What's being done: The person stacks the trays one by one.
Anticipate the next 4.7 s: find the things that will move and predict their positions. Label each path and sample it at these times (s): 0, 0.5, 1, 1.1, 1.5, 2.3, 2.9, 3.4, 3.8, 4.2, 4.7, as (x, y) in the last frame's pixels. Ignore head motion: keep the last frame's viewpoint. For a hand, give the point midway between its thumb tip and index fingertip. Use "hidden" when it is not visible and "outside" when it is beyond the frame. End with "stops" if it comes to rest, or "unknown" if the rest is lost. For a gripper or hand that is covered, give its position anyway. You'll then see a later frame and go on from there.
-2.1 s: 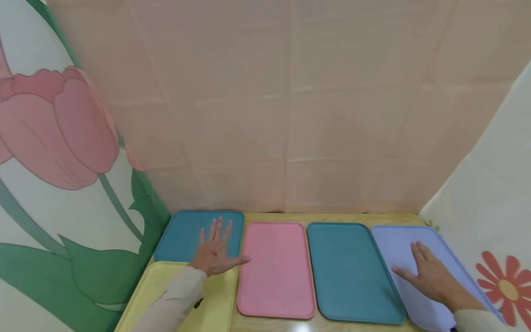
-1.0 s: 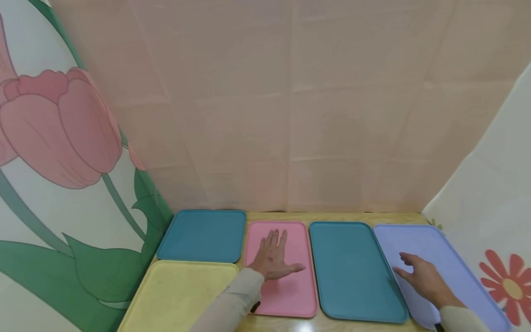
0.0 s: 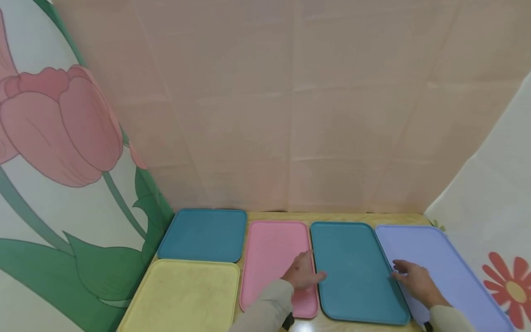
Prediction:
teal tray: (357, 269) (357, 269) (357, 269) (357, 269) (355, 270) (355, 270) (356, 272) (348, 267) (335, 264) (324, 264) (308, 262)
left hand: (330, 261) (333, 266) (332, 263) (332, 262) (326, 260) (330, 265) (326, 267) (319, 259) (308, 255) (298, 256) (282, 258)

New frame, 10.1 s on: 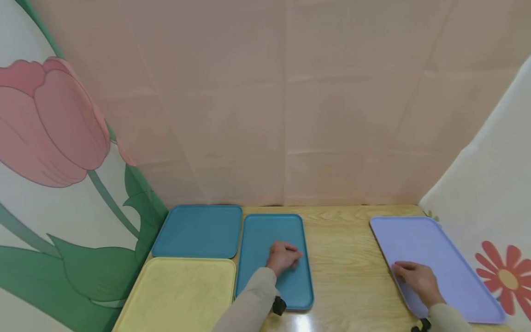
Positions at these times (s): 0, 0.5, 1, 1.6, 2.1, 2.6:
lavender tray: (429, 266) (428, 266) (418, 268) (405, 270) stops
left hand: (311, 254) (316, 258) (319, 260) (324, 261) (337, 263) (352, 267)
right hand: (405, 264) (400, 267) (388, 267) (375, 270) (387, 265) (427, 262)

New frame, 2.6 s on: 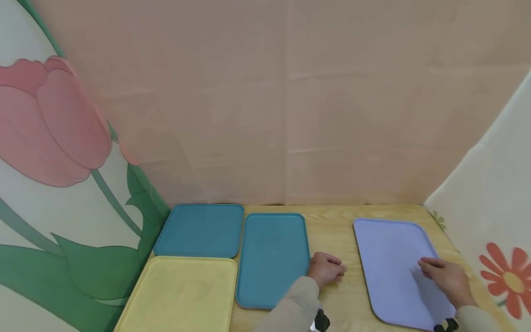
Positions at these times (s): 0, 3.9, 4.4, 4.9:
lavender tray: (407, 271) (390, 266) (380, 261) (368, 257)
left hand: (355, 268) (357, 267) (347, 262) (336, 260)

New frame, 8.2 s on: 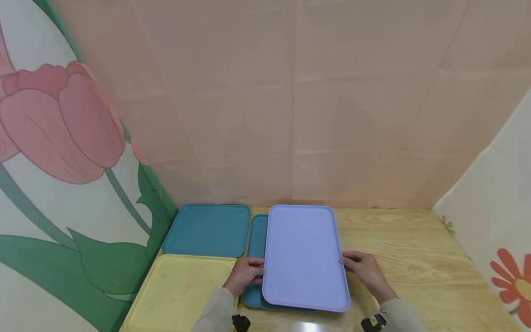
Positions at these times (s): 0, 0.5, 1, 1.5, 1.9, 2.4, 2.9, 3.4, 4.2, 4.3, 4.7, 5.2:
lavender tray: (304, 256) (296, 257) (288, 258) (284, 259) stops
left hand: (276, 267) (268, 270) (261, 270) (258, 272) (256, 272) (256, 271) (256, 272) (254, 271) (212, 270) (207, 271) (190, 274) (172, 276)

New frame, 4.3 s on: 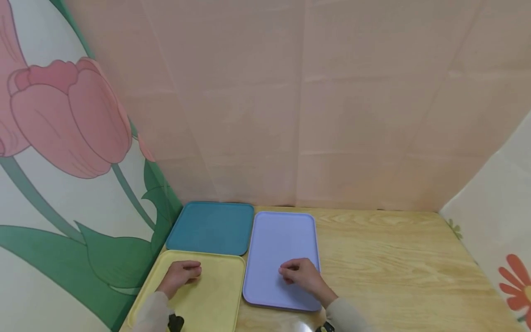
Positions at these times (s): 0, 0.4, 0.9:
left hand: (209, 268) (193, 271) (175, 271)
right hand: (290, 271) (274, 285) (256, 310)

